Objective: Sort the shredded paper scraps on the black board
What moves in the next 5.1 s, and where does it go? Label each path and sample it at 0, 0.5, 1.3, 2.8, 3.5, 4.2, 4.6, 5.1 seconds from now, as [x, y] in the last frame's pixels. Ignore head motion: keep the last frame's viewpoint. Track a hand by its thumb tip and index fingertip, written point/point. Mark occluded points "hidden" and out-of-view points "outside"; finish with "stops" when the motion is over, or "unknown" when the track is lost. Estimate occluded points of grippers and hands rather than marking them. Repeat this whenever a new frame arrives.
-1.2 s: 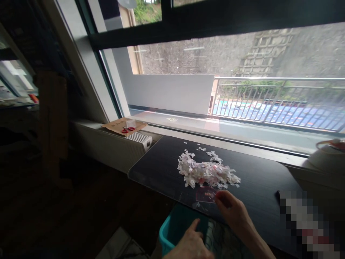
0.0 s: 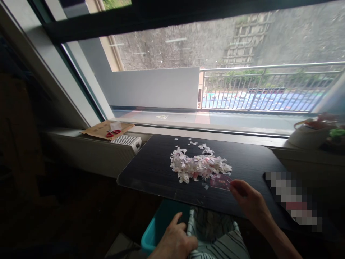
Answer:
pink transparent protractor: [220, 183] [217, 184] [212, 179] [227, 177] [221, 181] [216, 173] [216, 174] [218, 185]
teal plastic bin: [160, 225] [156, 224] [178, 226] [161, 228] stops
striped fabric-lined bin: [216, 233] [215, 235] [238, 241] [220, 240] [217, 241] stops
left hand: [192, 256]/[187, 254] [190, 258]/[184, 257] outside outside outside outside outside outside
right hand: [229, 188]/[229, 186] [228, 188]/[227, 187] [221, 185]/[220, 184] [238, 182]/[237, 180] [232, 185]/[230, 184] [227, 177]/[225, 176] [226, 179]/[225, 179] [228, 189]/[227, 189]

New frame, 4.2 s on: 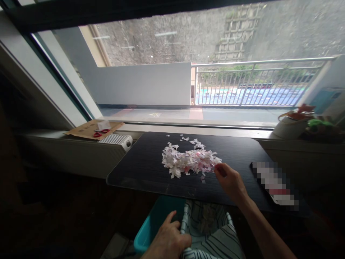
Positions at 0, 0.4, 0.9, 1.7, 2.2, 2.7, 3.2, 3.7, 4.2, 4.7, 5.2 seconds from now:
pink transparent protractor: [206, 166] [206, 167] [209, 177] [209, 185] [207, 176] [217, 192] [215, 188] [218, 190] [217, 191] [216, 175] [207, 185]
teal plastic bin: [154, 223] [154, 222] [152, 223] [150, 223] [152, 224] [152, 224] [152, 224] [152, 224] [153, 223] [163, 222] [178, 221]
striped fabric-lined bin: [210, 229] [210, 229] [209, 230] [208, 232] [211, 231] [211, 233] [211, 233] [211, 233] [211, 233] [222, 235] [234, 235]
left hand: [186, 258]/[182, 255] [186, 255]/[183, 254] [186, 252]/[180, 254] [181, 252]/[179, 252] [182, 253]/[180, 255] outside/[181, 258] outside outside/[182, 258] outside/[183, 258] outside/[191, 258] outside/[207, 256]
right hand: [217, 170]/[215, 169] [216, 171]/[215, 171] [218, 180]/[216, 180] [220, 189]/[218, 190] [217, 180]/[215, 180] [226, 193]/[225, 194] [226, 192]/[224, 192] [228, 193]/[227, 192] [227, 194]/[226, 194] [225, 181]/[224, 180] [217, 187]/[217, 186]

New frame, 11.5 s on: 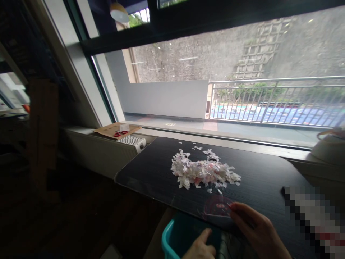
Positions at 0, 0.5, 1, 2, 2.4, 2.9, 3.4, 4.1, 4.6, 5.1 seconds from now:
pink transparent protractor: [218, 207] [218, 210] [225, 185] [225, 201] [229, 213] [232, 220] [228, 209] [216, 196] [208, 209] [220, 206]
teal plastic bin: hidden [182, 236] [168, 234] [158, 234] [157, 235] [158, 236] [156, 238] [167, 235] [167, 234] [156, 235]
striped fabric-lined bin: hidden [233, 246] [229, 245] [224, 247] [225, 249] [223, 250] [226, 252] [227, 252] [223, 251] outside
right hand: [232, 214]/[230, 211] [231, 214]/[228, 210] [236, 193]/[234, 190] [240, 211]/[238, 207] [246, 220]/[243, 216] [248, 230]/[245, 225] [245, 221]/[241, 217] [229, 206]/[226, 205] [222, 216]/[217, 217] [236, 218]/[234, 212]

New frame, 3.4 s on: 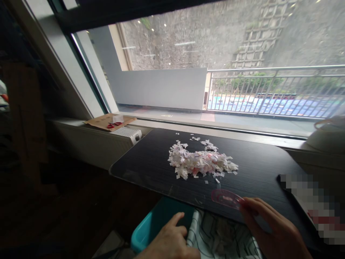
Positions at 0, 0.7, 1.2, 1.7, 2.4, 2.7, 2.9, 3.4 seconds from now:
pink transparent protractor: [226, 199] [214, 186] [206, 198] [218, 196] [228, 183] [231, 190] [232, 186] [226, 178]
teal plastic bin: [154, 227] [165, 223] [165, 222] [153, 225] [157, 218] [158, 218] [158, 219] [178, 223]
striped fabric-lined bin: [222, 236] [222, 236] [219, 236] [219, 248] [220, 231] [221, 231] [222, 233] [238, 236]
left hand: outside [201, 256]/[197, 256] outside outside [190, 239]/[181, 249] [194, 241]/[181, 247] [194, 242]/[182, 248] [211, 241]/[202, 254]
right hand: [242, 209]/[238, 205] [226, 195]/[223, 194] [219, 205]/[215, 206] [233, 206]/[231, 200] [239, 192]/[237, 189] [246, 198]/[244, 194] [245, 195]/[243, 192] [239, 185]/[236, 184]

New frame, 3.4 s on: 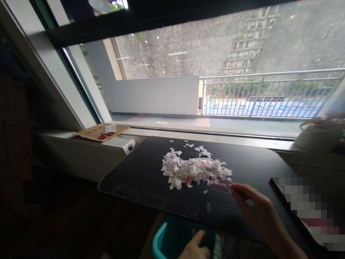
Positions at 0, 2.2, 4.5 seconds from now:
pink transparent protractor: [220, 186] [203, 207] [224, 183]
teal plastic bin: [174, 239] [170, 230] hidden
striped fabric-lined bin: [237, 248] [221, 232] hidden
left hand: [209, 257]/outside [205, 252]/[200, 258] unknown
right hand: [234, 193]/[231, 191] [214, 211]/[211, 206] [234, 189]/[229, 182]

